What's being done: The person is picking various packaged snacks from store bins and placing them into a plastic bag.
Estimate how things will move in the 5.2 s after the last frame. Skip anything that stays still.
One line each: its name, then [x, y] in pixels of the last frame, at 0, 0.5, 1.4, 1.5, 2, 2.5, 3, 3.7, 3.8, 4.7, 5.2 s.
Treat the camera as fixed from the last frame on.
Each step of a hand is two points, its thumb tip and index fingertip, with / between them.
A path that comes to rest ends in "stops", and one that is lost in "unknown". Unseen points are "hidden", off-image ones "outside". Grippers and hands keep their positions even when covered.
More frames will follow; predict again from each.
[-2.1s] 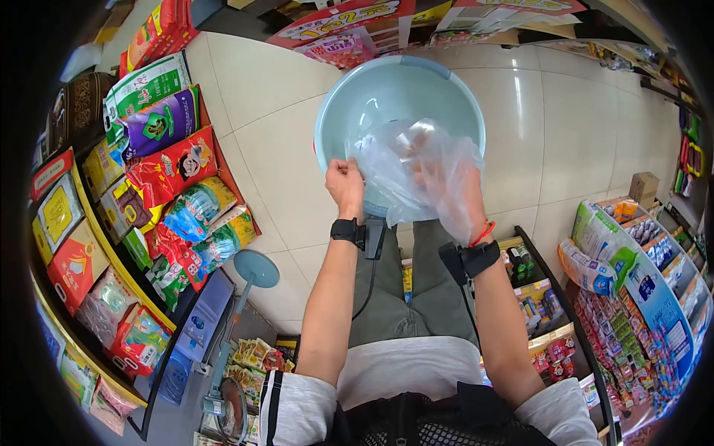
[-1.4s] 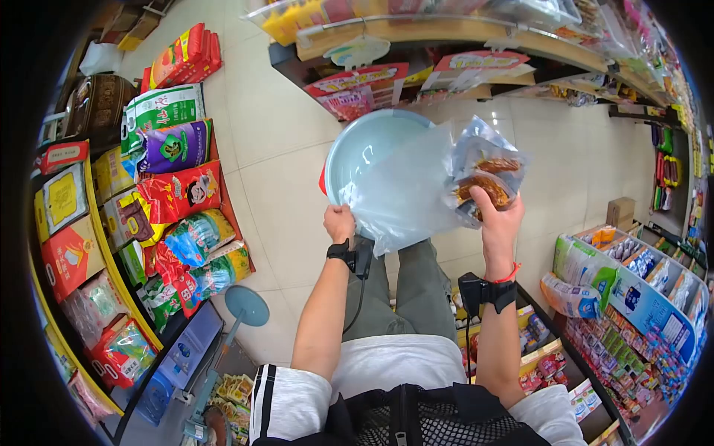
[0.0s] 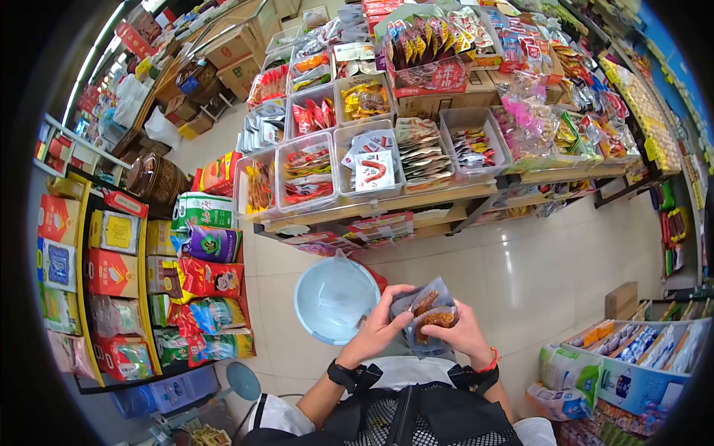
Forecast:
bunch of white-backed clear snack packets: [426, 317] [428, 246] [366, 141] [366, 136] [377, 161] [369, 153] [364, 158] [373, 161] stops
left hand: [412, 314]/[412, 289] [408, 241]/[394, 204] [361, 148]/[320, 121] [351, 147]/[312, 114] [352, 170]/[358, 145] [343, 153]/[350, 133] [353, 170]/[356, 148] [367, 168]/[358, 155] [366, 172]/[358, 162] [399, 322]/[388, 313] [365, 293]/[356, 281]
right hand: [424, 330]/[428, 306] [421, 256]/[423, 230] [360, 126]/[362, 125] [362, 121]/[360, 118] [386, 150]/[373, 126] [372, 137]/[369, 129] [374, 156]/[369, 122] [390, 149]/[387, 143] [395, 150]/[385, 142] [435, 262]/[426, 253] [392, 295]/[393, 290]

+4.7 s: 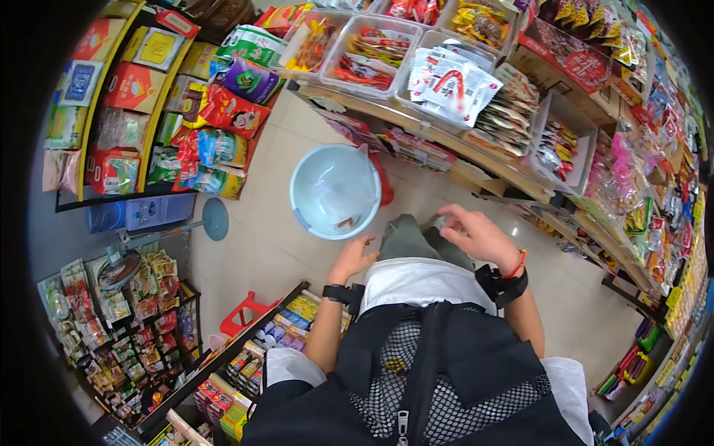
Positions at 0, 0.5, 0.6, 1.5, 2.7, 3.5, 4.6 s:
single white snack packet: [346, 224] [349, 224] [350, 224] [355, 223] [382, 242] [422, 80] [426, 93]
left hand: [375, 253]/[371, 237] [363, 204]/[362, 187] [363, 196]/[364, 185] [357, 235]/[356, 228] [379, 238]/[384, 225] [426, 94]/[424, 69] [541, 133]/[531, 126]
right hand: [445, 232]/[443, 215] [385, 227]/[389, 220] [374, 229]/[378, 222] [381, 257]/[380, 254] [397, 247]/[406, 242] [466, 308]/[463, 306] [480, 277]/[476, 276]

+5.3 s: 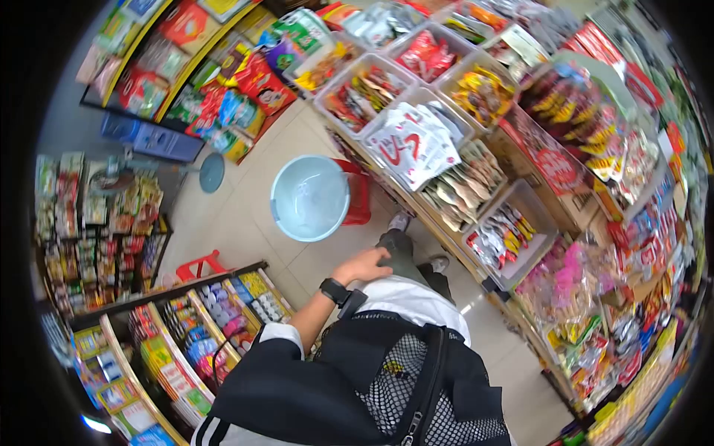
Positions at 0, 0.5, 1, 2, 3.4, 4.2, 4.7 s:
clear plastic bag: [321, 198] [321, 198] [321, 198] [298, 183] outside [465, 38] [460, 51]
left hand: [387, 271]/[387, 257] [319, 233]/[316, 230] [326, 207]/[310, 193] [264, 183]/[263, 182] outside [439, 28]/[430, 30] [438, 49]/[430, 47]
right hand: [468, 325]/[464, 325] [458, 329]/[454, 330] [477, 318]/[476, 299] [541, 367]/[514, 277] [553, 79]/[626, 94] [549, 83]/[594, 101] [552, 80]/[577, 101]

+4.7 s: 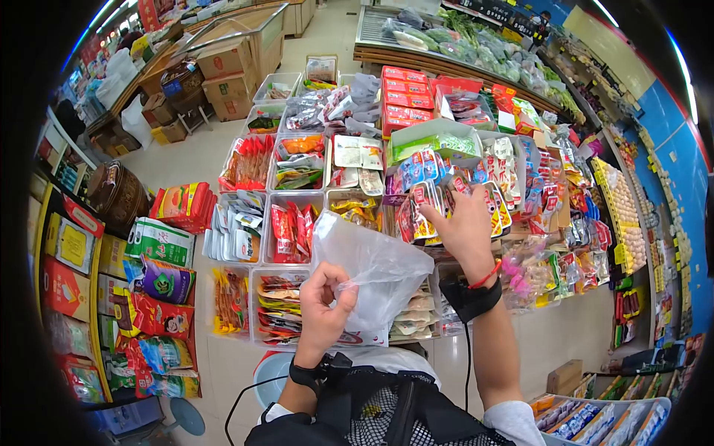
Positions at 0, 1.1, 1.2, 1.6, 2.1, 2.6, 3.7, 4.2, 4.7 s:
clear plastic bag: [368, 271] [380, 266] [383, 260] [382, 253] [375, 272] [345, 287] [329, 305] [315, 325] [318, 312]
bunch of red snack packets: [448, 206] [493, 183] [503, 182] [482, 248] [420, 248] [392, 251] [373, 282] [366, 319] [383, 326]
left hand: [356, 287]/[346, 287] [349, 233]/[340, 246] [348, 227]/[341, 240] [368, 204]/[362, 219] [374, 229]/[375, 231] [338, 214]/[335, 218] [338, 302]/[312, 252] [307, 285]/[307, 248] [310, 255]/[308, 255]
right hand: [427, 209]/[450, 202] [539, 181]/[535, 179] [545, 188]/[538, 187] [516, 241]/[502, 239] [460, 246]/[450, 245] [442, 248]/[443, 243] [415, 275]/[419, 264] [404, 302]/[409, 291] [422, 310]/[428, 300]

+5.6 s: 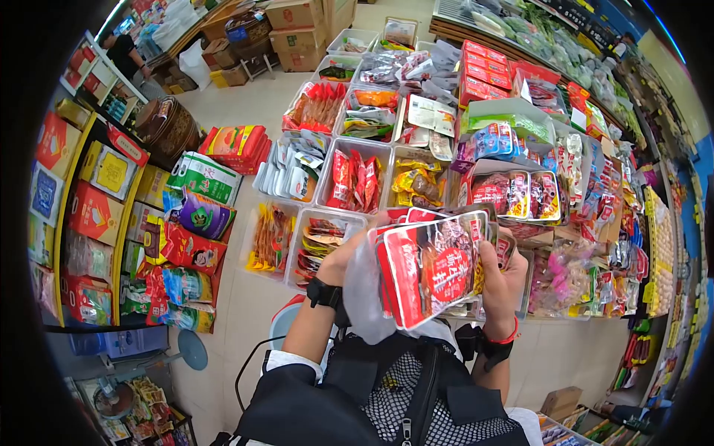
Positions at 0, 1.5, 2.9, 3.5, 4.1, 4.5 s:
clear plastic bag: [366, 284] [371, 244] [366, 201] [383, 199] stops
bunch of red snack packets: [435, 264] [415, 231] [457, 242] [462, 205] [458, 205] [464, 233]
left hand: [384, 209]/[412, 219] [456, 238]/[455, 233] [353, 255]/[345, 250] [465, 240]/[453, 208] [430, 216]/[436, 195] [450, 262]/[445, 215]
right hand: [482, 243]/[485, 232] [459, 236]/[466, 221] [513, 229]/[498, 229] [507, 244]/[509, 234] [466, 272]/[509, 224] [487, 276]/[507, 216]

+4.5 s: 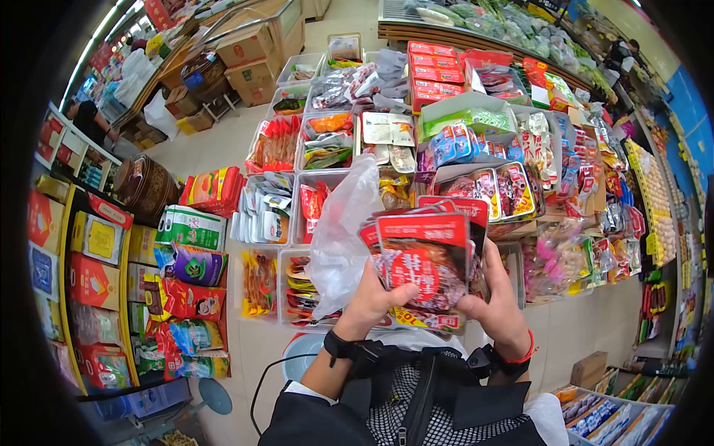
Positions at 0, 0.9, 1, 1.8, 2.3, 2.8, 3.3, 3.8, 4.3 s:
clear plastic bag: [343, 234] [343, 234] [343, 234] [343, 234] [360, 233] [348, 272] [360, 248] [367, 260] [383, 247]
bunch of red snack packets: [426, 256] [458, 259] [461, 263] [480, 245] [487, 264] [426, 289] [377, 303] [417, 324] [431, 305]
left hand: [417, 289]/[408, 238] [461, 275]/[416, 202] [456, 325]/[427, 221] [452, 284]/[429, 227] [368, 200]/[349, 174] [331, 247]/[324, 198] [343, 227]/[336, 199] [331, 222]/[326, 186] [340, 215]/[334, 200]
right hand: [452, 301]/[470, 228] [467, 283]/[456, 247] [480, 280]/[462, 242] [492, 273]/[485, 230] [514, 290]/[493, 249] [442, 337]/[430, 266] [409, 336]/[378, 282] [442, 359]/[414, 307] [446, 346]/[431, 281]

